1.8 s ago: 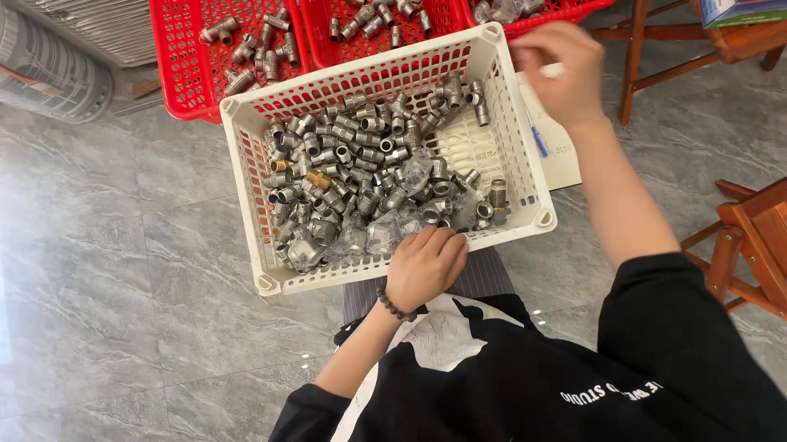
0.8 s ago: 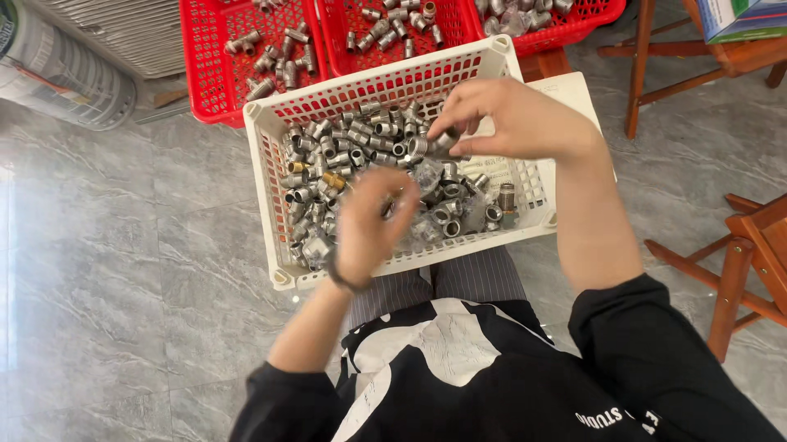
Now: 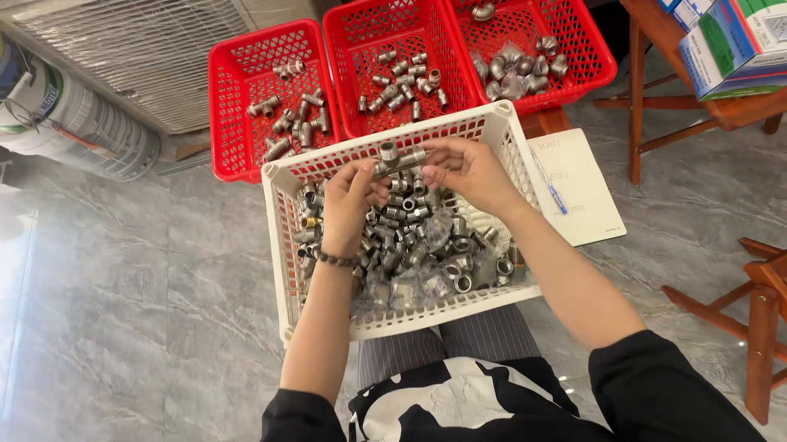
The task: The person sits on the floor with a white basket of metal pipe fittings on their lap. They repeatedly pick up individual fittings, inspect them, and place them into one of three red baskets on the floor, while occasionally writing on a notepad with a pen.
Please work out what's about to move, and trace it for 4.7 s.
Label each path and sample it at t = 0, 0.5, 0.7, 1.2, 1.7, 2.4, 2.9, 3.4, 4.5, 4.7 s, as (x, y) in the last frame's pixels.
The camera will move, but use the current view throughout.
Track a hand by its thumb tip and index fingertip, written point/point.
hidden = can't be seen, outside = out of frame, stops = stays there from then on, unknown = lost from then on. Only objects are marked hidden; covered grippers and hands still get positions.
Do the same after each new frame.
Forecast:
long steel tee fitting: (396, 160) (401, 163) (406, 163) (405, 163) (404, 160) (415, 174) (407, 192) (404, 177) (401, 172) (398, 168)
left hand: (368, 164)/(379, 163) (375, 166)/(382, 162) (381, 169)/(382, 155) (380, 172)/(379, 152) (391, 173)/(381, 154) (413, 196)/(401, 172) (403, 192)/(404, 169) (385, 183)/(379, 156) (387, 183)/(380, 165) (381, 177)/(378, 166)
right hand: (422, 173)/(420, 144) (425, 157)/(425, 151) (429, 156)/(430, 141) (429, 163)/(427, 141) (429, 157)/(421, 146) (428, 168)/(414, 158) (414, 209)/(421, 182) (430, 187)/(432, 159) (436, 162)/(431, 159) (431, 157)/(431, 174)

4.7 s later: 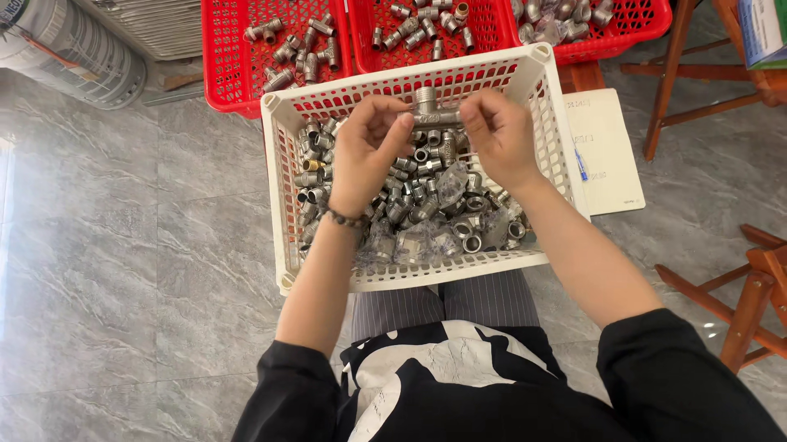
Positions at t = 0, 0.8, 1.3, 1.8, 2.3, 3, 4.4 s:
blue and white pen: (578, 157) (578, 157) (578, 157) (621, 108) (652, 74) (632, 116) (612, 120)
long steel tee fitting: (429, 113) (259, 76) (278, 74) stops
left hand: (408, 121)/(404, 109) (251, 58)/(243, 69) (403, 219)/(417, 205) (456, 279)/(462, 274) (452, 278)/(456, 275) stops
right hand: (465, 105)/(460, 126) (404, 177)/(417, 178) (478, 137)/(466, 153) (561, 135)/(568, 132) (651, 72)/(668, 52) (599, 82)/(607, 93) (585, 86)/(593, 88)

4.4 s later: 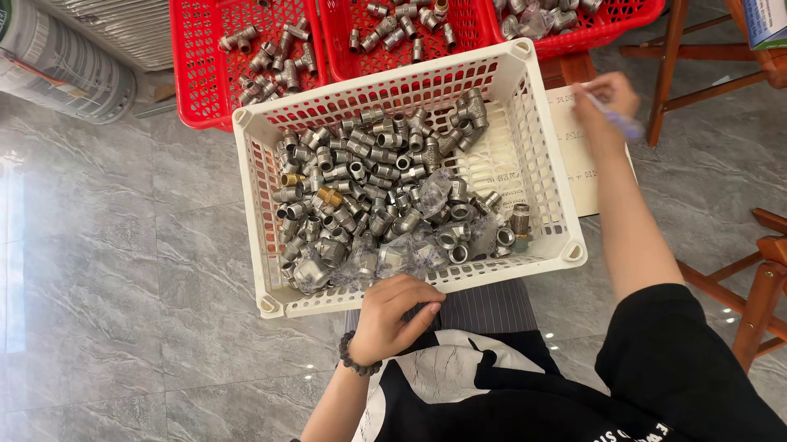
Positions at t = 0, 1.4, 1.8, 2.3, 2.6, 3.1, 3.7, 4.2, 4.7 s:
blue and white pen: (612, 115) hidden hidden hidden hidden hidden hidden (517, 153) (517, 153)
small steel pipe fitting: hidden hidden (358, 129) (403, 126) (415, 134) (418, 154) (412, 150) (415, 168) (415, 161)
left hand: (437, 303)/(441, 298) (361, 154)/(362, 134) (358, 158)/(359, 139) (401, 138)/(397, 112) (401, 155)/(399, 127) (407, 166)/(400, 149) (399, 163)/(397, 141) (413, 178)/(411, 152) (403, 170)/(406, 146)
right hand: (582, 81)/(591, 83) (483, 75)/(475, 55) (426, 150)/(425, 140) (413, 157)/(410, 107) (428, 156)/(425, 132) (429, 156)/(427, 137) (422, 157)/(421, 137) (408, 175)/(407, 155) (421, 172)/(426, 150)

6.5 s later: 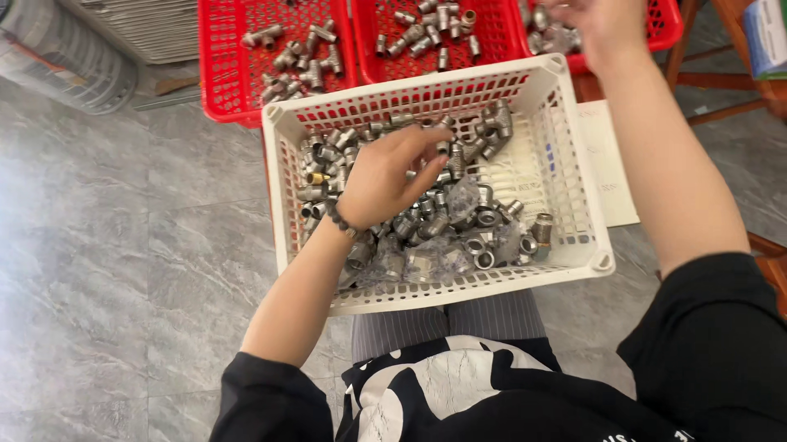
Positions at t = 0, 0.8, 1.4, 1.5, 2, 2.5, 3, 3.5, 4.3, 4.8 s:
blue and white pen: (548, 156) (604, 116) (675, 108) (674, 109) (653, 117) (645, 117) (600, 141) hidden hidden hidden
steel elbow fitting: hidden hidden hidden hidden hidden hidden hidden hidden (476, 185) (446, 147)
left hand: (441, 157)/(449, 136) (454, 173)/(465, 164) (463, 184)/(467, 179) (467, 189)/(471, 185) (475, 203)/(476, 197) (470, 200)/(470, 196) (448, 166)/(449, 166) (437, 163)/(437, 160) (428, 164)/(427, 160) (445, 175)/(445, 120)
right hand: outside (577, 158)/(572, 144) (654, 91)/(651, 87) (638, 90)/(652, 94) (611, 96)/(624, 109) (612, 100)/(620, 112) (582, 110)/(581, 109) (594, 98)/(577, 90) (491, 205)/(468, 171) (457, 157)/(449, 131)

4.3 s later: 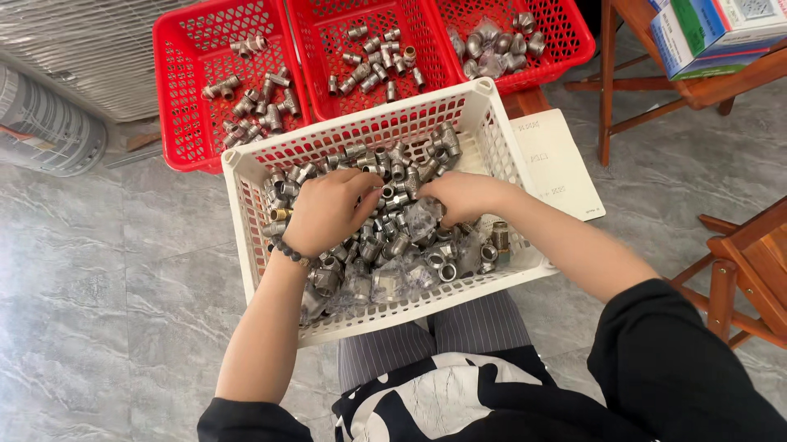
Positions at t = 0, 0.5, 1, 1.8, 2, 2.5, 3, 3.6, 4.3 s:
steel elbow fitting: (430, 204) (387, 173) (379, 163) (371, 164) (373, 167) (373, 175) (382, 188) (391, 172) (381, 167)
left hand: (377, 191)/(377, 187) (391, 199)/(383, 150) (378, 181)/(367, 154) (373, 174)/(361, 148) (377, 179)/(366, 149) (380, 187)/(372, 161) (396, 196)/(385, 171) (381, 189)/(373, 163) (380, 185)/(367, 158)
right hand: (446, 221)/(422, 192) (398, 181)/(388, 159) (388, 174)/(372, 149) (383, 180)/(376, 146) (386, 179)/(381, 148) (385, 180)/(383, 158) (384, 195)/(382, 176) (389, 189)/(388, 155) (390, 179)/(390, 151)

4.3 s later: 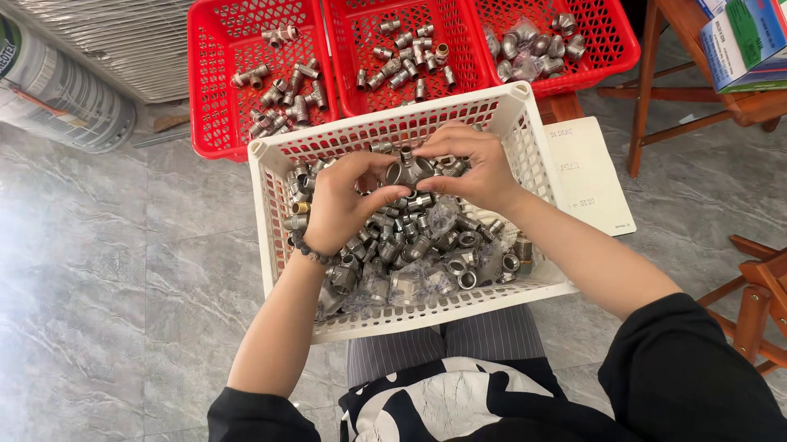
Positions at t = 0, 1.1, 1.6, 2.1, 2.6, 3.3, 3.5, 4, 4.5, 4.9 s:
blue and white pen: hidden hidden hidden hidden hidden (603, 156) (607, 147) (620, 165) (613, 168) (608, 169)
steel elbow fitting: (407, 171) (446, 90) (546, 48) hidden hidden hidden hidden hidden hidden hidden
left hand: (404, 189)/(393, 161) (398, 178)/(379, 141) (392, 179)/(383, 146) (441, 230)/(443, 222) (459, 269)/(449, 272) (458, 284)/(450, 282) (451, 288)/(451, 286) (443, 276)/(453, 272) stops
right hand: (415, 184)/(417, 155) (465, 101)/(465, 90) (574, 19)/(556, 34) (537, 169)/(532, 163) (535, 189)/(536, 183) (583, 154)/(595, 157) (612, 140)/(605, 127) (609, 144)/(606, 138) (572, 149)/(578, 158) (580, 155)/(584, 162)

